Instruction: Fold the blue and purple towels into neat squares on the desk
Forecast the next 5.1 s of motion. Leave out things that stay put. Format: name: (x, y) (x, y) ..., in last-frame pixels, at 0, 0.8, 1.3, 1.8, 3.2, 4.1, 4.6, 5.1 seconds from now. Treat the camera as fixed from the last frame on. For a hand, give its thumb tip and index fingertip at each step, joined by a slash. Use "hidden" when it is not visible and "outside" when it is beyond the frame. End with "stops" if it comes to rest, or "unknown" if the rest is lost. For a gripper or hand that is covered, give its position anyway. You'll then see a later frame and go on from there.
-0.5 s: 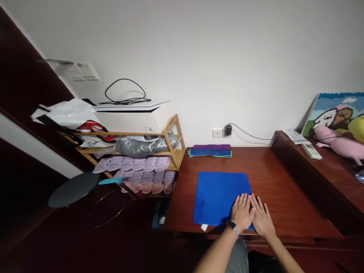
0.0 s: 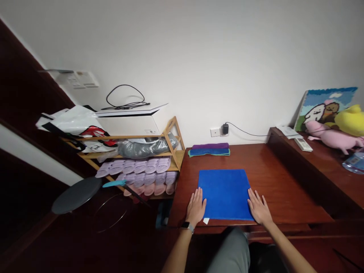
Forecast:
left hand: (204, 199)/(202, 188) (240, 190)/(239, 179) (206, 189)/(202, 179) (203, 189)/(199, 180) (203, 176)/(199, 169) (221, 177)/(219, 169) (203, 187)/(201, 176) (207, 198)/(205, 187)
right hand: (248, 200)/(248, 190) (244, 195)/(244, 186) (244, 194)/(244, 185) (241, 178)/(241, 172) (240, 176)/(241, 169) (240, 176)/(241, 170) (244, 183)/(245, 175) (247, 197)/(248, 187)

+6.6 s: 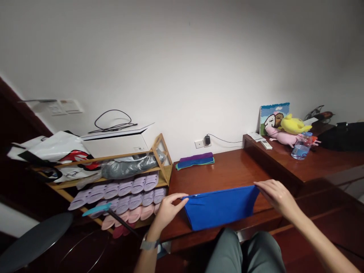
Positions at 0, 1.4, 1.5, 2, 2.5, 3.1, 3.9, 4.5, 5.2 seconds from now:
royal blue towel with white tag: (221, 207) (235, 156) (235, 159) stops
blue towel with green trim: (195, 163) (195, 163) (195, 163) (195, 163) (195, 163) (195, 155) (213, 173) (208, 202) (224, 190)
left hand: (187, 199)/(188, 197) (224, 165)/(226, 165) (224, 168)/(226, 168) (193, 182)/(194, 180) (184, 186)/(186, 182) (184, 186)/(185, 182) (188, 163)/(190, 170) (222, 142)/(218, 145) (215, 188)/(216, 188)
right hand: (261, 191)/(253, 185) (256, 161)/(253, 160) (255, 165)/(253, 163) (245, 173)/(243, 172) (213, 165)/(211, 164) (203, 148)/(199, 141) (241, 121)/(236, 108) (209, 152)/(213, 144) (227, 130)/(227, 132)

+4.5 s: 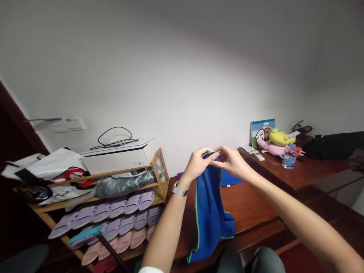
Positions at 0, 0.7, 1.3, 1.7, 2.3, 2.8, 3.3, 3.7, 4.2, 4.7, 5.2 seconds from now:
blue towel with green trim: (210, 209) (224, 199) (241, 202) (255, 240) (227, 229) (223, 210) (221, 211) (219, 214) stops
left hand: (220, 153)/(217, 156) (216, 198)/(216, 199) (208, 242)/(203, 236) (176, 244)/(175, 243) (161, 207)/(162, 213) (184, 186)/(183, 190) (184, 187)/(183, 187) (184, 218)/(183, 208) (179, 219)/(178, 211) (189, 200)/(188, 194) (194, 197)/(192, 191)
right hand: (210, 162)/(212, 156) (224, 143)/(224, 145) (264, 144)/(263, 145) (309, 183)/(311, 186) (287, 176)/(288, 180) (246, 171)/(246, 172) (242, 176)/(244, 174) (242, 201)/(241, 194) (241, 206)/(239, 198) (231, 197)/(230, 190) (217, 188)/(217, 183)

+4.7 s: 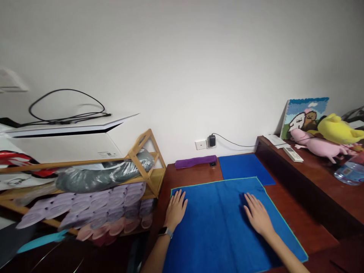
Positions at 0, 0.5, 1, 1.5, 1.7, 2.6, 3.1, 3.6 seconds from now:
left hand: (186, 200)/(186, 191) (193, 195)/(192, 186) (180, 195)/(178, 186) (190, 192)/(190, 183) (190, 195)/(190, 186) (191, 194)/(191, 184) (174, 224)/(173, 210) (210, 237)/(209, 220)
right hand: (243, 206)/(243, 194) (224, 187)/(224, 179) (251, 184)/(250, 176) (228, 185)/(227, 175) (212, 193)/(210, 183) (240, 183)/(239, 174) (260, 210)/(259, 199) (245, 233)/(241, 216)

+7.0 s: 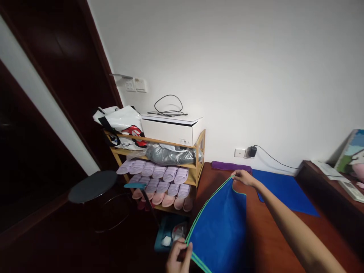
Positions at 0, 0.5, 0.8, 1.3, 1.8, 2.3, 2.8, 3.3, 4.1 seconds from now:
blue towel with green trim: (220, 227) (265, 224) (291, 265) (316, 249) (316, 258) (343, 258) (281, 256) (262, 215) (262, 215)
left hand: (190, 240)/(187, 248) (198, 202)/(188, 202) (213, 191)/(204, 187) (224, 191)/(215, 184) (226, 174)/(215, 169) (229, 179)/(218, 172) (216, 178)/(209, 174) (226, 207)/(226, 199) (254, 233)/(255, 219)
right hand: (231, 177)/(231, 178) (327, 205)/(313, 200) outside/(355, 218) outside outside outside (355, 215)/(346, 209) (260, 212)/(260, 204) (260, 230)/(262, 218)

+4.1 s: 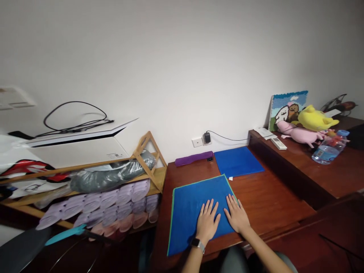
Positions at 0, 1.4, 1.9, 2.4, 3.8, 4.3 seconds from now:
blue towel with green trim: (199, 210) (199, 210) (203, 214) (203, 213) (208, 210) (208, 210)
left hand: (219, 214)/(218, 201) (208, 196)/(207, 188) (191, 222)/(189, 219) (191, 208)/(188, 198) (199, 188)/(199, 182) (194, 184)/(191, 178)
right hand: (224, 208)/(225, 196) (217, 189)/(219, 181) (204, 187)/(202, 179) (211, 192)/(214, 183) (214, 181)/(215, 173) (215, 181)/(216, 173)

